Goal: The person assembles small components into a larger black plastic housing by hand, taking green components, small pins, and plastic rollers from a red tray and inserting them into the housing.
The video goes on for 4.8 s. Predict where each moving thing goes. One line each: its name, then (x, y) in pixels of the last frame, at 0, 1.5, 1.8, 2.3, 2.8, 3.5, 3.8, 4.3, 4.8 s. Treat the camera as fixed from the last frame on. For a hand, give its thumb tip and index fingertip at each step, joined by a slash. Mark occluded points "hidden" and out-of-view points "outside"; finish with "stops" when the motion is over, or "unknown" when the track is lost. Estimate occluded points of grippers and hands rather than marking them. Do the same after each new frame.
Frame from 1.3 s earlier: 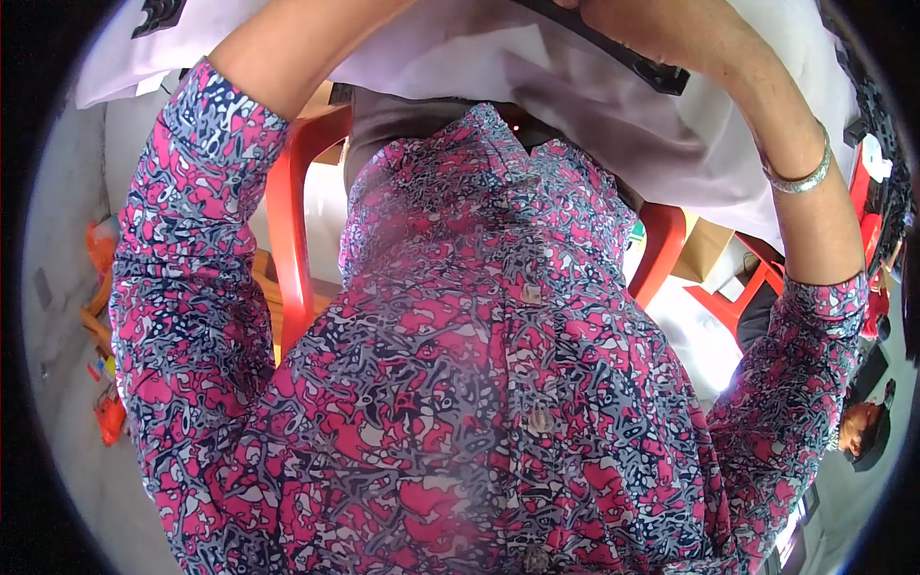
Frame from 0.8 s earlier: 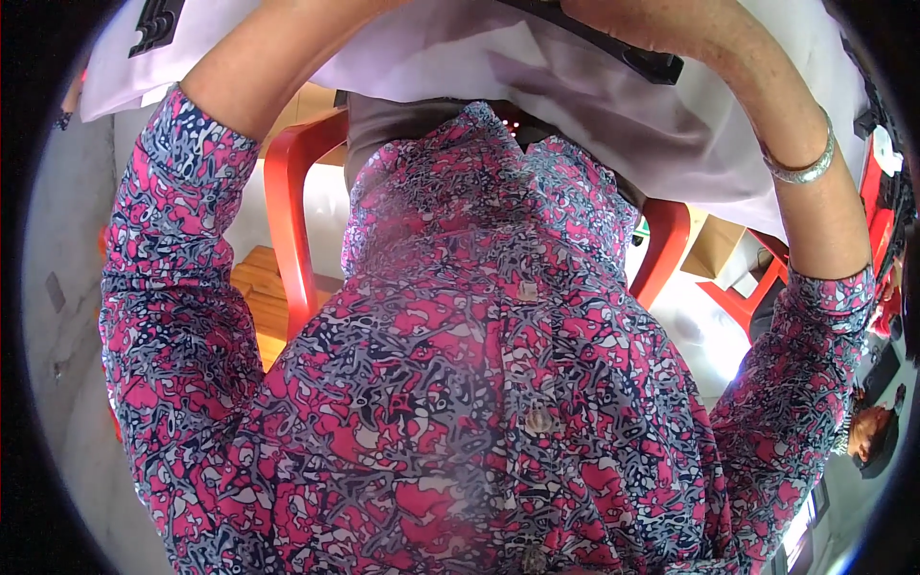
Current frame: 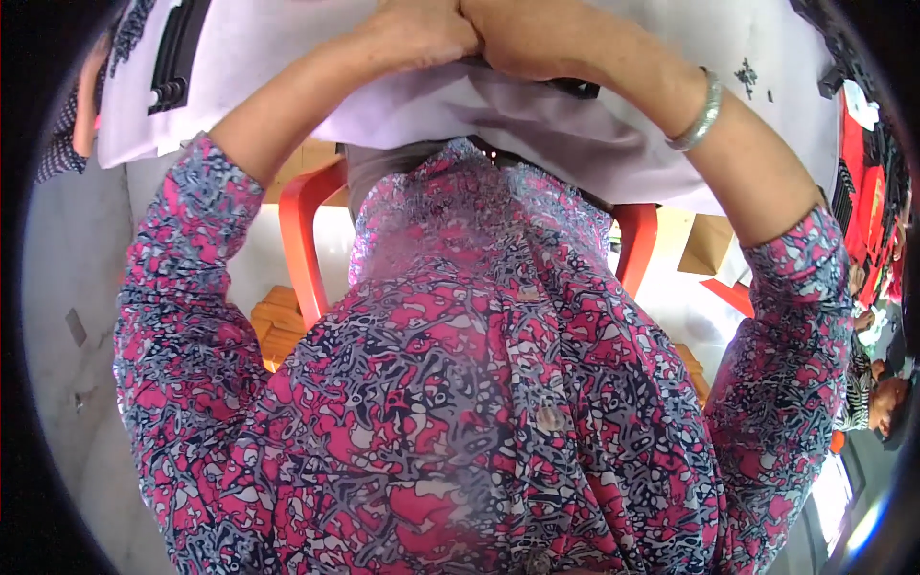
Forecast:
long black plastic housing with green insert: (525, 75) outside outside outside outside outside outside outside outside
left hand: (468, 44)/(468, 24) (464, 30)/outside (473, 19)/outside (485, 21)/outside (494, 19)/outside outside outside outside (508, 9)/outside
right hand: (482, 43)/(478, 36) outside outside outside outside outside outside outside outside

